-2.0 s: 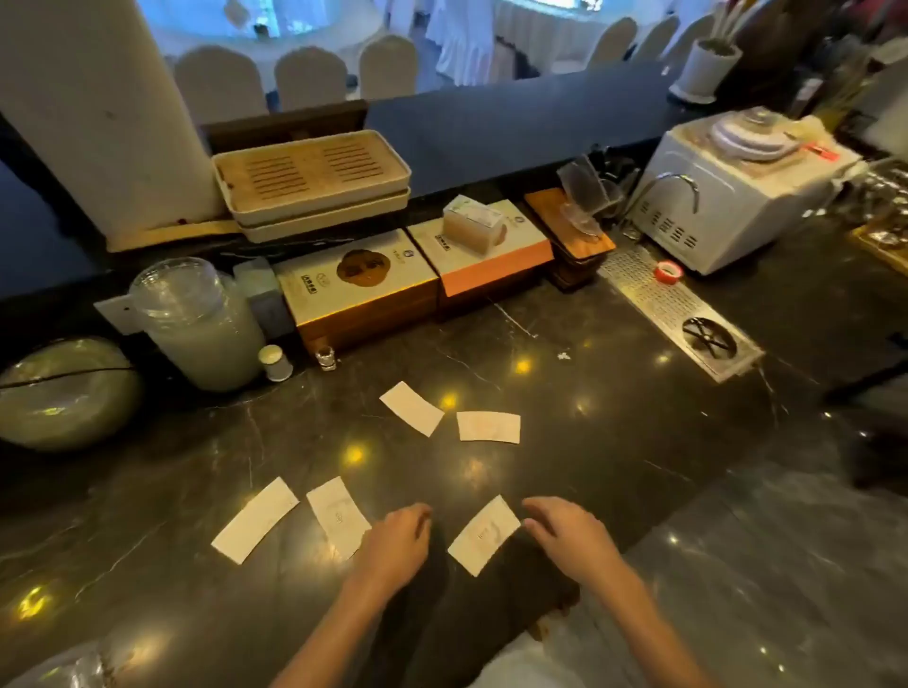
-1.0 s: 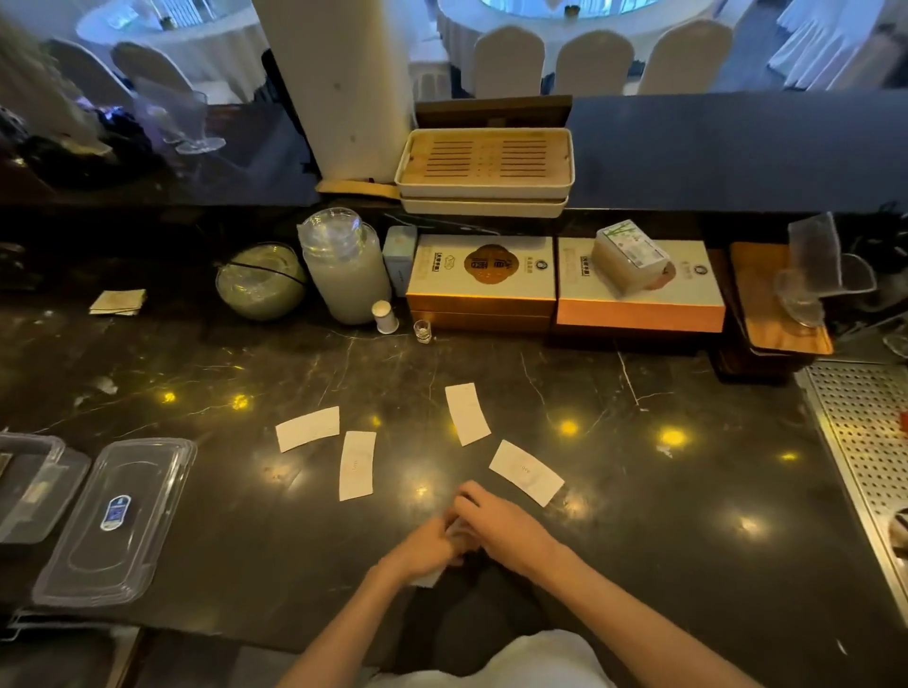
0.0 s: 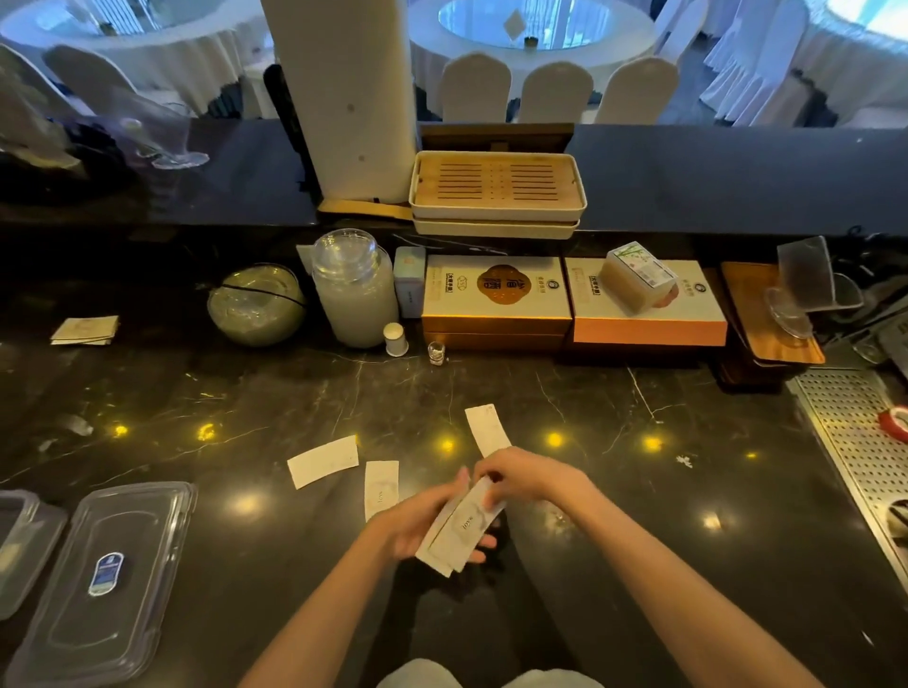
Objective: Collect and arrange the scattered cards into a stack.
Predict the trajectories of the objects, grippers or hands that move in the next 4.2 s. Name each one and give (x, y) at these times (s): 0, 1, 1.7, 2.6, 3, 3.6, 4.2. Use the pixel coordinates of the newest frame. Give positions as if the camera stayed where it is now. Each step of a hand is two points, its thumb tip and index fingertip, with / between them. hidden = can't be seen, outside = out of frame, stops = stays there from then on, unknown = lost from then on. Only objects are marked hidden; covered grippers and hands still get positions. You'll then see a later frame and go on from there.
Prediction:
white paper card: (487, 430) (416, 483) hidden hidden hidden hidden hidden
white paper card: (324, 461) (324, 461) (324, 461) (324, 461) (310, 466) (287, 503) hidden
stack of white paper cards: hidden (384, 500) (262, 620) (227, 568) (111, 570) (181, 538) (232, 559)
left hand: (471, 470)/(492, 498) (395, 460)/(400, 461) (269, 601)/(249, 576) (220, 542)/(238, 528) (93, 518)/(148, 521) (186, 490)/(221, 522) (238, 506)/(283, 522)
right hand: (487, 499)/(478, 491) (424, 506)/(428, 498) (372, 537)/(404, 511) (254, 548)/(276, 523) (296, 478)/(309, 435) (278, 518)/(276, 501) (257, 486)/(263, 474)

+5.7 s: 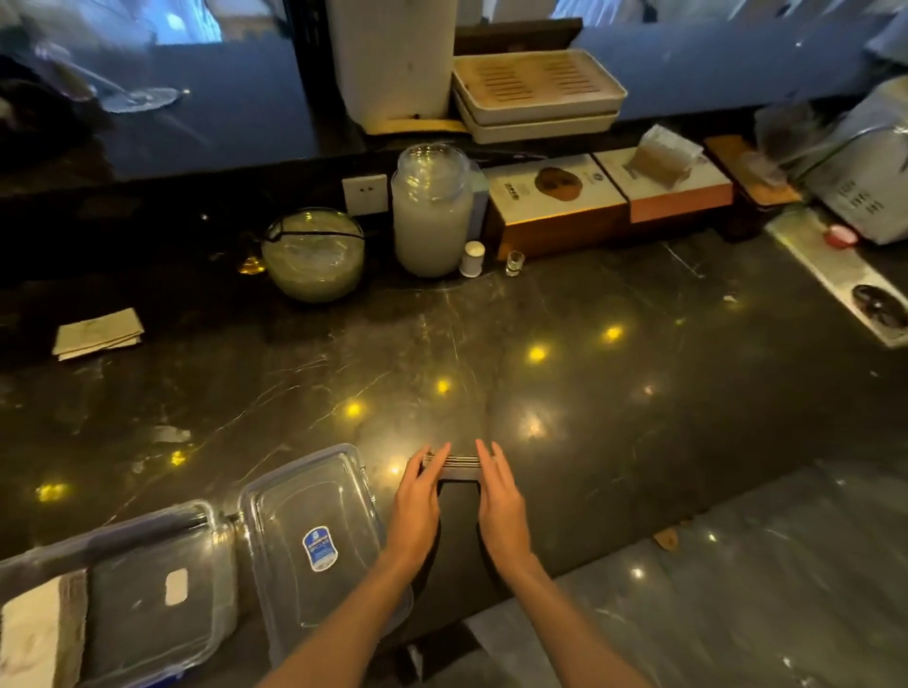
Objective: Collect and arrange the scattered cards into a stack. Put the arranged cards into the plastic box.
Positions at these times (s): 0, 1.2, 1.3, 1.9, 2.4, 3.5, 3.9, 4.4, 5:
stack of white paper cards: (458, 467) (412, 460) (367, 466) (93, 483) (44, 383) (112, 345) (93, 353) (101, 356) (102, 354)
left hand: (431, 480)/(446, 445) (377, 472)/(388, 436) (325, 475)/(334, 435) (49, 526)/(60, 481) (2, 400)/outside (94, 356)/(78, 341) (85, 375)/(78, 342) (94, 376)/(81, 333) (73, 348)/(78, 331)
right hand: (490, 486)/(481, 440) (440, 470)/(432, 424) (394, 485)/(389, 440) (103, 508)/(110, 489) (62, 380)/(81, 361) (130, 336)/(150, 320) (121, 356)/(114, 306) (127, 373)/(111, 332) (126, 334)/(130, 320)

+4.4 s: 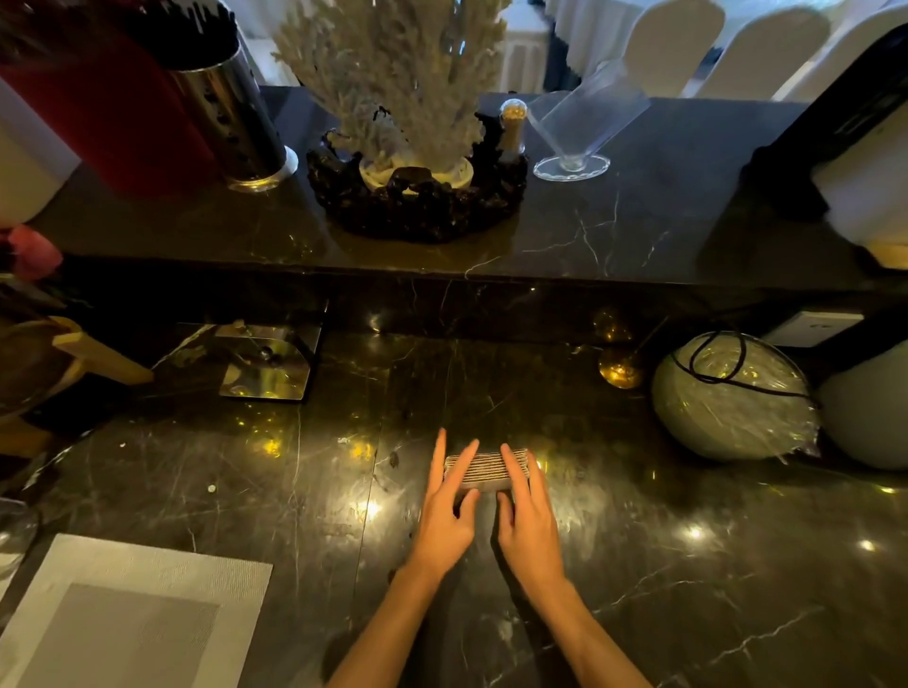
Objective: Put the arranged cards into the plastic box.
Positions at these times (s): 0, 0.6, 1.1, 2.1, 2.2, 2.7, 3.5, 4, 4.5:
stack of white paper cards: (487, 470) (485, 465) (489, 471) (492, 473) (490, 481) (484, 493) outside outside outside
left hand: (472, 489)/(479, 442) (460, 450)/(468, 431) (461, 448)/(475, 433) (457, 446)/(476, 455) (459, 461)/(476, 470) (450, 463)/(466, 481) outside outside outside
right hand: (501, 493)/(505, 447) (511, 448)/(512, 428) (512, 445)/(538, 418) (515, 451)/(501, 447) (512, 463)/(498, 461) (511, 465)/(497, 478) outside outside outside

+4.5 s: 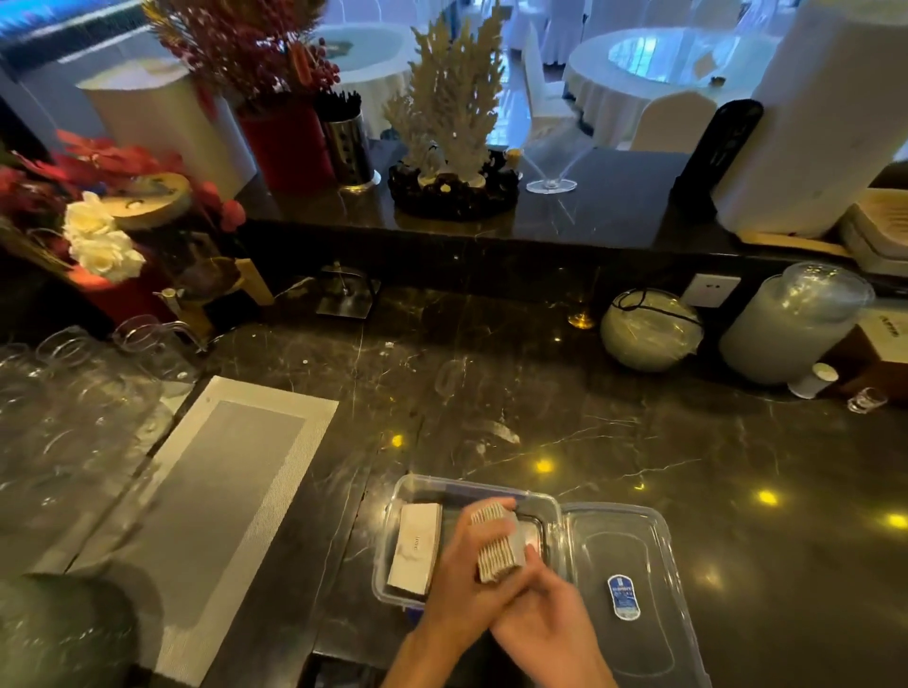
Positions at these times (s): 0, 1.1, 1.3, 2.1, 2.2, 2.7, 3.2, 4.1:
stack of white paper cards: (495, 543) (486, 540) (480, 537) (479, 546) (479, 546) (486, 556) (520, 561) (530, 558)
left hand: (536, 556)/(511, 506) (478, 538)/(478, 515) (480, 537)/(480, 523) (479, 547)/(484, 534) (480, 549)/(486, 537) (481, 553)/(489, 537) (518, 565)/(525, 542) (522, 576)/(533, 556)
right hand: (517, 547)/(478, 544) (483, 544)/(478, 531) (483, 539)/(479, 537) (483, 561)/(477, 545) (483, 561)/(476, 543) (537, 530)/(558, 496) (536, 564)/(547, 530) (539, 572)/(559, 532)

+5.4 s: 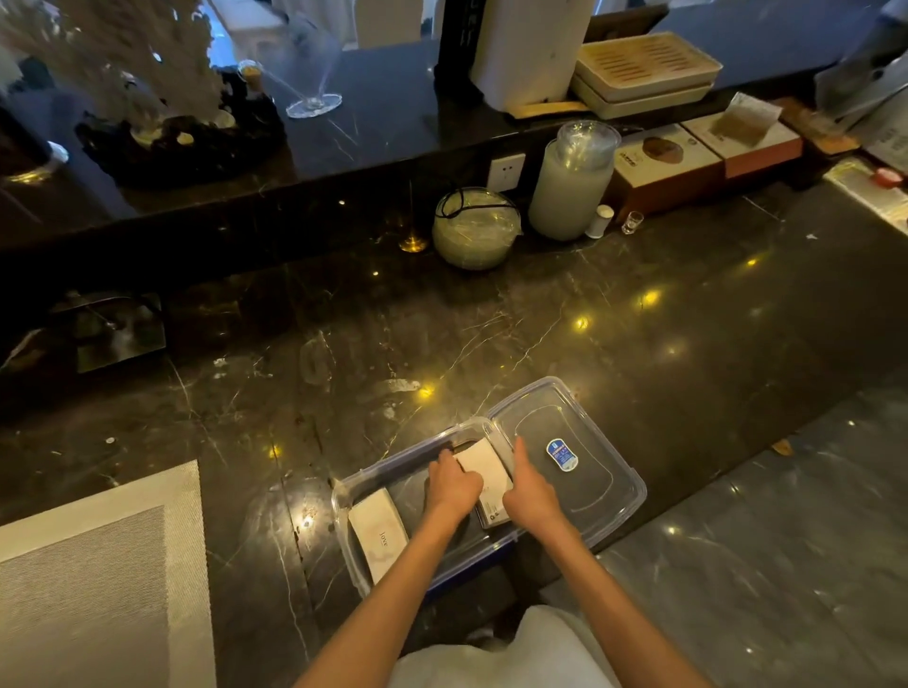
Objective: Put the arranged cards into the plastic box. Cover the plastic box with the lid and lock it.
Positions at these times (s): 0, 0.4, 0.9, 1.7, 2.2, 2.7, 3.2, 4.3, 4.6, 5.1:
clear plastic lid with blue sticker: (563, 458) (563, 458) (564, 460) (566, 453) (453, 434) (435, 496) stops
left hand: (472, 477)/(463, 459) (489, 500)/(494, 483) (510, 395)/(511, 384) (532, 393)/(524, 384) (372, 458)/(358, 441) (359, 546)/(344, 539) (358, 552)/(345, 537) (362, 555)/(336, 534) (383, 498)/(332, 457) (417, 473)/(387, 446)
right hand: (511, 492)/(523, 434) (509, 494)/(522, 434) (608, 462)/(603, 468) (633, 528)/(625, 522) (542, 436)/(531, 418) (508, 465)/(501, 433) (513, 475)/(505, 442) (513, 487)/(518, 450) (497, 501)/(540, 446) (476, 522)/(544, 466)

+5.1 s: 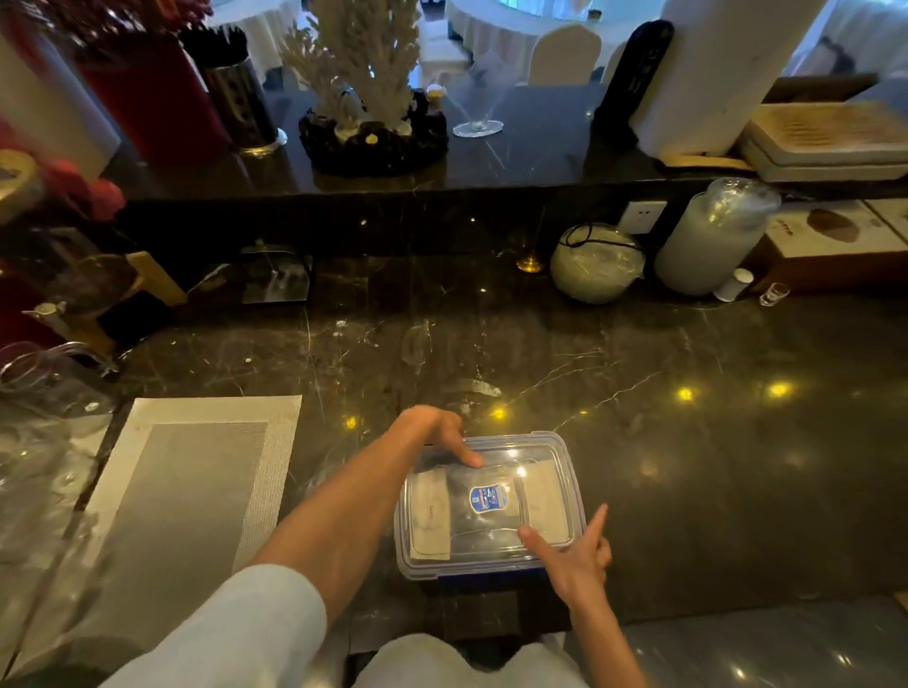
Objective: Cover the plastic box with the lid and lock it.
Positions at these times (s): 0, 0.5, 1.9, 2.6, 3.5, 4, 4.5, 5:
stack of white paper cards: (545, 501) (545, 501) (545, 501) (545, 501) (531, 476) (507, 387) (487, 318) (479, 284)
clear plastic box with blue latches: (490, 516) (490, 516) (490, 516) (490, 516) (486, 483) (465, 384) (448, 312) (443, 277)
clear plastic lid with blue sticker: (488, 502) (489, 502) (489, 501) (488, 501) (484, 470) (462, 370) (445, 298) (441, 263)
left hand: (477, 467)/(456, 437) (481, 463)/(474, 439) (484, 453)/(481, 432) (413, 444)/(381, 421) (417, 469)/(407, 467) (406, 367)/(402, 372) (395, 298)/(393, 305) (393, 260)/(391, 272)
right hand: (520, 532)/(604, 506) (518, 532)/(587, 503) (538, 534)/(528, 590) (589, 487)/(573, 511) (546, 453)/(543, 457) (517, 361)/(516, 369) (497, 290)/(497, 303) (488, 254)/(485, 268)

